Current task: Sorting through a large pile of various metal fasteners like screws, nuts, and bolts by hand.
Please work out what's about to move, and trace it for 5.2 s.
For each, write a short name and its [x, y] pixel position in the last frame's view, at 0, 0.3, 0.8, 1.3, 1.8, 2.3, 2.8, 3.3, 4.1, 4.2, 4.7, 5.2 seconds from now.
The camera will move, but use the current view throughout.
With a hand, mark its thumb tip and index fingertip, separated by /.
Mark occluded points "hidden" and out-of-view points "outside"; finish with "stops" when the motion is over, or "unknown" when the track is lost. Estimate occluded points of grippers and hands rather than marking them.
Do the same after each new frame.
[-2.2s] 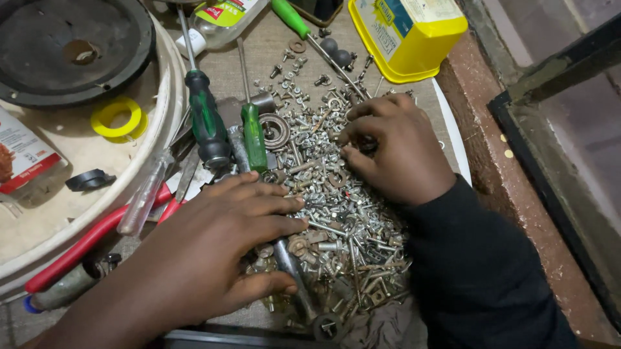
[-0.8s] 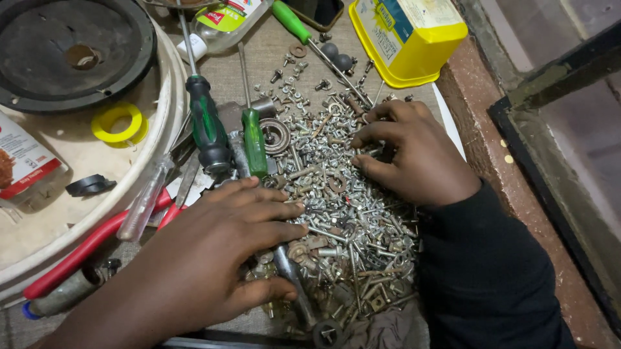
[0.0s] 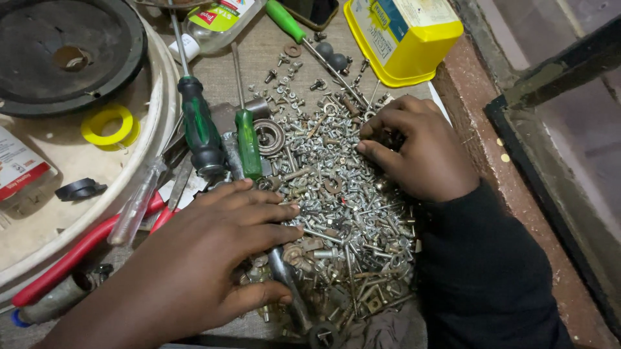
left hand: [293, 301]/[303, 236] [293, 301]/[305, 236] [294, 302]/[304, 237] [293, 299]/[304, 237] [292, 301]/[305, 236] [292, 302]/[304, 235] [294, 301]/[305, 237] [292, 300]/[305, 235] [294, 302]/[305, 234] [294, 299]/[306, 232] [296, 299]/[304, 233] [295, 282]/[305, 234]
right hand: [360, 147]/[368, 137] [356, 151]/[359, 128] [378, 135]/[365, 123] [386, 140]/[365, 124] [362, 163]/[347, 134] [354, 171]/[343, 162] [348, 185]/[336, 159] [355, 181]/[348, 167] [357, 162]/[365, 162] [358, 163]/[358, 162] [335, 178]/[342, 167] [329, 208]/[332, 184]

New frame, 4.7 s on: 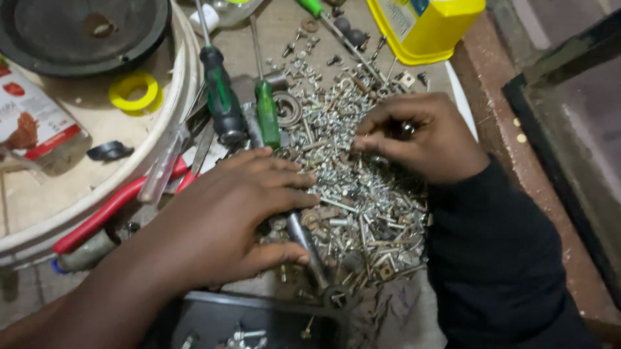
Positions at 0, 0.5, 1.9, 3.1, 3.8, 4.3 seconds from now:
left hand: [313, 263]/[320, 203] [312, 247]/[321, 204] [271, 199]/[298, 193] [278, 194]/[304, 183] [293, 211]/[306, 199] [287, 213]/[299, 196]
right hand: [351, 151]/[359, 140] [346, 179]/[348, 156] [348, 192]/[356, 169] [347, 153]/[360, 131] [370, 110]/[378, 101] [496, 70]/[506, 77]

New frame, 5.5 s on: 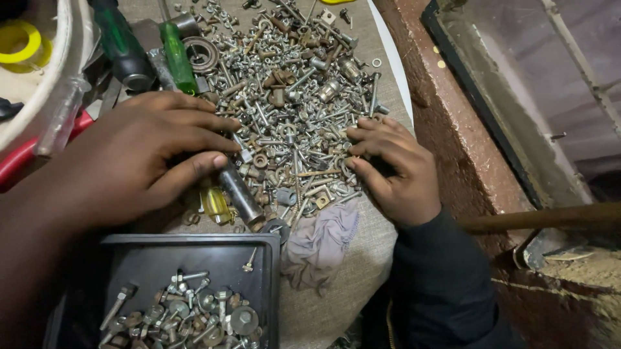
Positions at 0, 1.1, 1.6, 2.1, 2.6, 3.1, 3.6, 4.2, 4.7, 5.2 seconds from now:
small silver nut: hidden hidden hidden hidden hidden hidden hidden hidden [216, 81] [212, 94]
left hand: [219, 160]/[241, 145] [226, 165]/[240, 146] [229, 164]/[239, 144] [231, 162]/[237, 143] [231, 163]/[236, 145] [232, 162]/[234, 144] [222, 148]/[242, 141] [208, 125]/[177, 73] [185, 96]/[181, 74] [174, 95]/[180, 75]
right hand: [346, 161]/[351, 153] [352, 150]/[356, 147] [344, 113]/[341, 102] [346, 106]/[343, 100] [342, 109]/[340, 103] [322, 136]/[317, 123] [313, 132]/[313, 122] [200, 90]/[201, 72] [217, 95]/[218, 69] [214, 110]/[218, 87]

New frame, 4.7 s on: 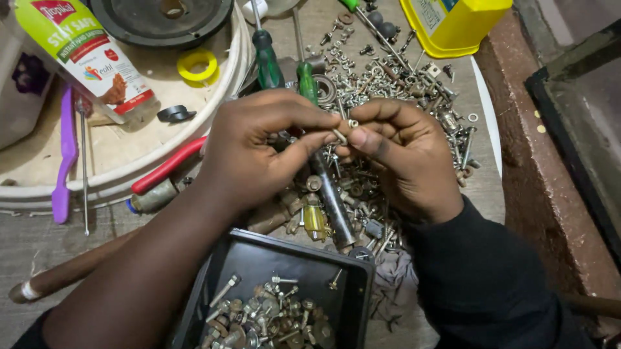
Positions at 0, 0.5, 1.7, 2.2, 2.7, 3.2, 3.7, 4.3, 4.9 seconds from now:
small silver nut: [353, 124] [346, 134] [350, 141] [348, 139] [350, 136] [345, 138] [348, 136] [348, 140] [347, 143]
left hand: [332, 135]/[338, 119] [328, 135]/[340, 120] [342, 146]/[338, 142] [336, 142]/[337, 139] [333, 139]/[337, 135] [335, 140]/[337, 141] [336, 141]/[340, 134] [335, 142]/[340, 138] [334, 141]/[341, 140]
right hand: [353, 136]/[356, 114] [344, 147]/[352, 129] [345, 149]/[353, 134] [346, 149]/[351, 130] [347, 145]/[354, 129] [342, 147]/[348, 133] [342, 149]/[350, 129] [344, 150]/[351, 134] [335, 155]/[342, 152]

